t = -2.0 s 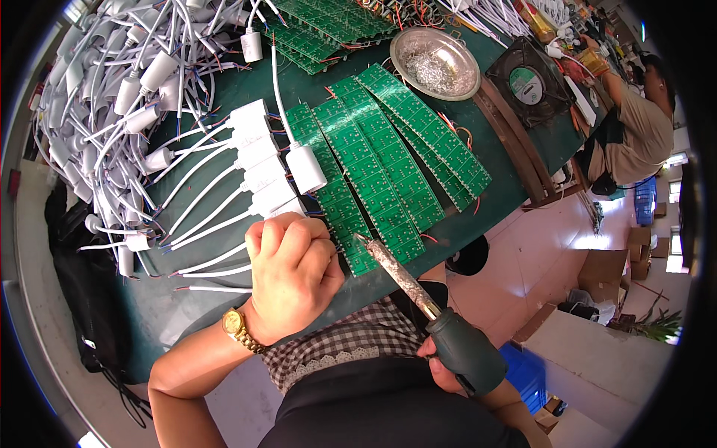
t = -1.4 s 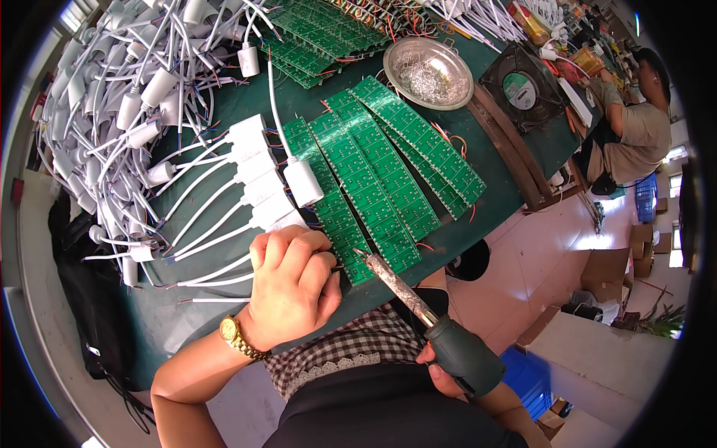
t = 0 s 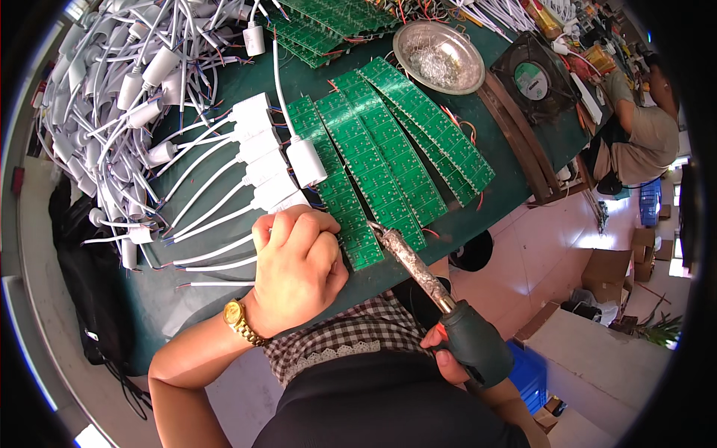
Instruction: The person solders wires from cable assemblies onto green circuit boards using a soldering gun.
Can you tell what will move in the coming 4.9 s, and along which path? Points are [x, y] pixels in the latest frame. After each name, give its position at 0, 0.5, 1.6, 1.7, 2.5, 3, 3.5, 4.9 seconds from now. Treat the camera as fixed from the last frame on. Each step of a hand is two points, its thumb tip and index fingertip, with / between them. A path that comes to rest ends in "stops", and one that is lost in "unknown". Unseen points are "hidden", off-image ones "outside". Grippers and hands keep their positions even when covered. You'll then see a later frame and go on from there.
dark green soldering gun: [463, 325] [460, 232] [444, 219] [444, 218] [462, 239] [452, 302] [460, 333] [463, 333]
white socket with cable: hidden hidden [86, 141] [71, 146] [321, 280] [303, 279] [325, 279] hidden
left hand: [325, 255]/[329, 255] [329, 268]/[329, 246] [79, 145]/[80, 127] [62, 154]/[67, 128] [332, 291]/[342, 276] [317, 274]/[318, 275] [326, 268]/[329, 271] [329, 263]/[332, 264]
right hand: [428, 351]/[428, 337] [440, 285]/[416, 241] [410, 280]/[403, 228] [408, 280]/[402, 228] [430, 296]/[419, 247] [433, 342]/[421, 305] [433, 348]/[435, 336] [432, 358]/[433, 346]

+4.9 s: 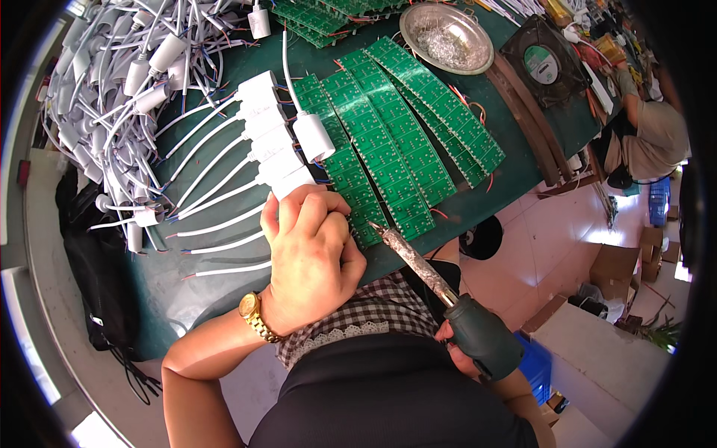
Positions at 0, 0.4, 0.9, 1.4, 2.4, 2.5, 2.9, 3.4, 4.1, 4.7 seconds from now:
dark green soldering gun: [470, 320] [467, 320] [465, 321] [459, 324] [490, 286] [491, 284] [499, 290] [554, 263] [587, 255] [586, 168]
green circuit board strip with white sockets: [344, 164] [344, 164] [344, 164] [344, 164] [344, 164] [344, 164] [334, 179] hidden outside outside
white socket with cable: hidden hidden [329, 261] [335, 260] [336, 271] [336, 272] [337, 277] outside hidden hidden
green circuit board strip: [380, 156] [380, 156] [380, 156] [380, 156] [380, 156] [380, 156] [380, 156] [380, 156] [380, 156] [360, 174]
green circuit board strip: [402, 129] [402, 129] [402, 129] [402, 129] [402, 129] [402, 129] [402, 129] [402, 129] [402, 129] [388, 141]
green circuit board strip: [440, 103] [440, 103] [440, 103] [440, 103] [440, 103] [440, 103] [440, 103] [440, 103] [440, 103] [418, 124]
left hand: [337, 243]/[339, 243] [334, 248]/[338, 243] [335, 249]/[338, 246] [334, 248]/[340, 247] [340, 243]/[341, 234] [338, 208]/[340, 183] [283, 123]/[278, 93] unknown
right hand: [438, 345]/[439, 332] [435, 347]/[442, 330] [435, 344]/[440, 329] [440, 339]/[441, 329] [462, 322]/[461, 284] [461, 322]/[461, 283] [467, 320]/[468, 285] [528, 283]/[533, 256] [567, 263]/[565, 242] [554, 205]/[550, 163]

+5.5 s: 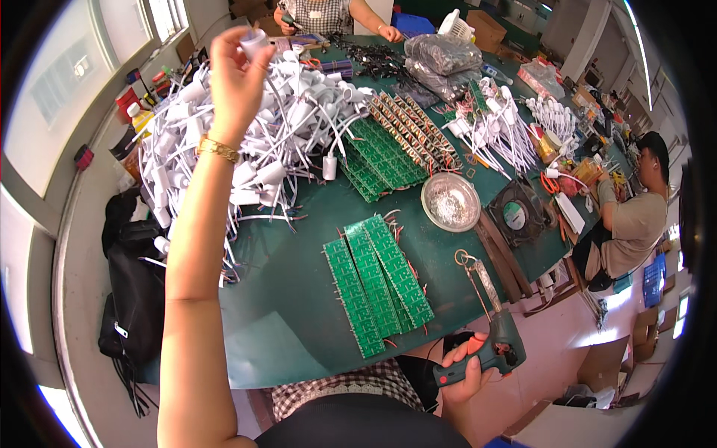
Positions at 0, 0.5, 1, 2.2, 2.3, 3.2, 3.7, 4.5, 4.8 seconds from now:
dark green soldering gun: [502, 330] [475, 309] [431, 287] [404, 293] [405, 292] [434, 287] [440, 283] [443, 283] [422, 284]
white socket with cable: [254, 45] [301, 240] [310, 242] [311, 246] stops
left hand: [273, 49]/[250, 32] [301, 240]/[304, 232] [320, 246]/[316, 242] [319, 252]/[318, 246] stops
right hand: [477, 359]/[483, 334] [449, 350]/[449, 319] [407, 330]/[408, 298] [387, 330]/[389, 322] [388, 330]/[389, 323] [409, 325]/[413, 300] [417, 325]/[420, 300] [416, 325]/[420, 295] [400, 327]/[402, 296]

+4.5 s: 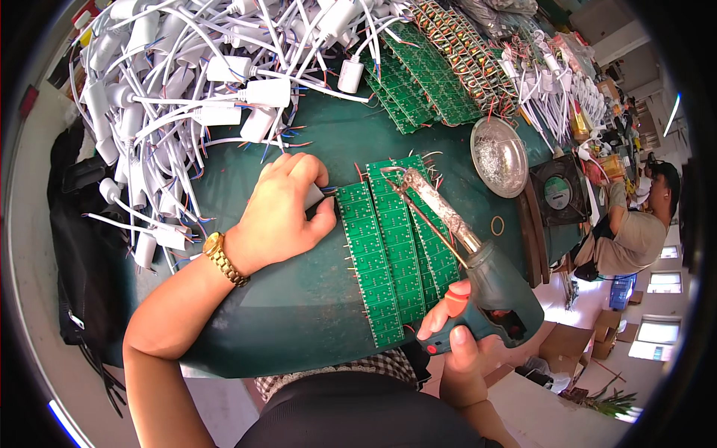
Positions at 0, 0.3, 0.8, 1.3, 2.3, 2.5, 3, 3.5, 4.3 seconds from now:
dark green soldering gun: [493, 274] [461, 267] [427, 275] [427, 279] [494, 295] [500, 300] [503, 310] [499, 296] [442, 286]
white socket with cable: [220, 113] [220, 113] [220, 113] [220, 113] [220, 113] [220, 113] [143, 81] [321, 212] [314, 213]
left hand: [318, 200]/[319, 187] [322, 204]/[323, 195] [315, 201]/[316, 195] [314, 201]/[316, 194] [297, 171]/[296, 150] [263, 143]/[251, 104] [111, 92]/[123, 49] [327, 226]/[338, 219] [321, 207]/[325, 206]
right hand: [454, 329]/[457, 282] [426, 320]/[433, 280] [406, 324]/[408, 308] [401, 335]/[408, 312] [461, 340]/[461, 301] [469, 342]/[470, 306] [469, 351]/[473, 314] [463, 342]/[466, 302] [411, 339]/[415, 299]

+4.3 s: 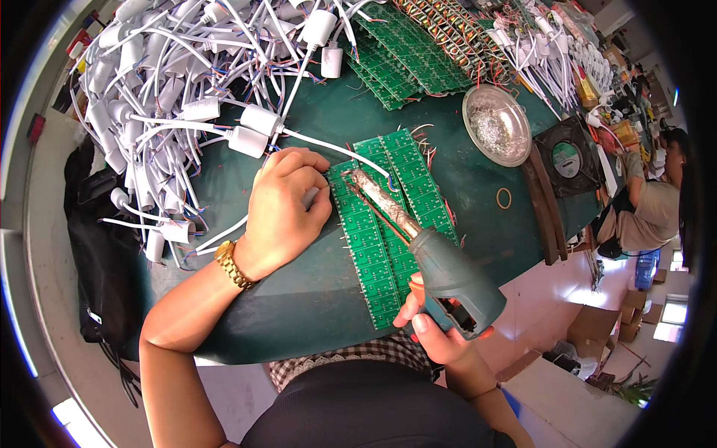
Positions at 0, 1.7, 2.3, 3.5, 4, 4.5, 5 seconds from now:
dark green soldering gun: [441, 264] [455, 271] [453, 267] [437, 274] [452, 274] [451, 269] [436, 268]
right hand: [411, 321]/[414, 278] [425, 328]/[426, 283] [420, 318]/[421, 280] [409, 320]/[410, 291] [419, 321]/[421, 283] [417, 317]/[418, 282] [409, 319]/[412, 297]

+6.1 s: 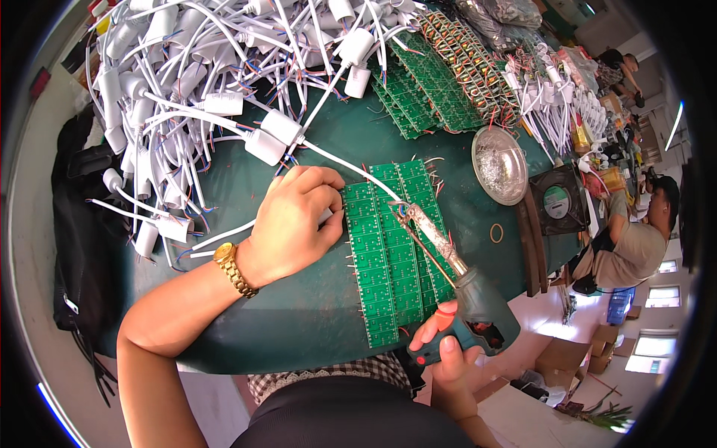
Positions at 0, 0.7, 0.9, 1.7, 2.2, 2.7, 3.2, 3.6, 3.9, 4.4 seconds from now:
dark green soldering gun: [478, 300] [471, 306] [472, 308] [493, 333] [481, 335] [470, 333] [463, 326] [465, 322] [467, 317] [460, 314]
white socket with cable: [325, 216] [319, 212] [316, 211] [303, 205] [303, 205] [303, 205] [303, 205] [303, 205] [303, 205] hidden
white socket with cable: [281, 128] [281, 128] [281, 128] [307, 177] [314, 284] [304, 289] [294, 266] [297, 247] [308, 237] [326, 223]
left hand: [330, 215]/[331, 211] [329, 214]/[330, 209] [329, 217]/[335, 209] [260, 228]/[312, 215] [296, 282]/[319, 248] [312, 292]/[319, 279] [311, 271]/[310, 263] [298, 246]/[313, 246] [314, 229]/[328, 227] [332, 221]/[336, 217]
right hand: [442, 341]/[445, 304] [437, 344]/[441, 311] [439, 345]/[443, 312] [458, 363]/[464, 331] [444, 368]/[452, 334] [434, 369]/[442, 333] [429, 363]/[435, 327] [430, 360]/[434, 323] [435, 357]/[436, 319] [426, 361]/[427, 318]

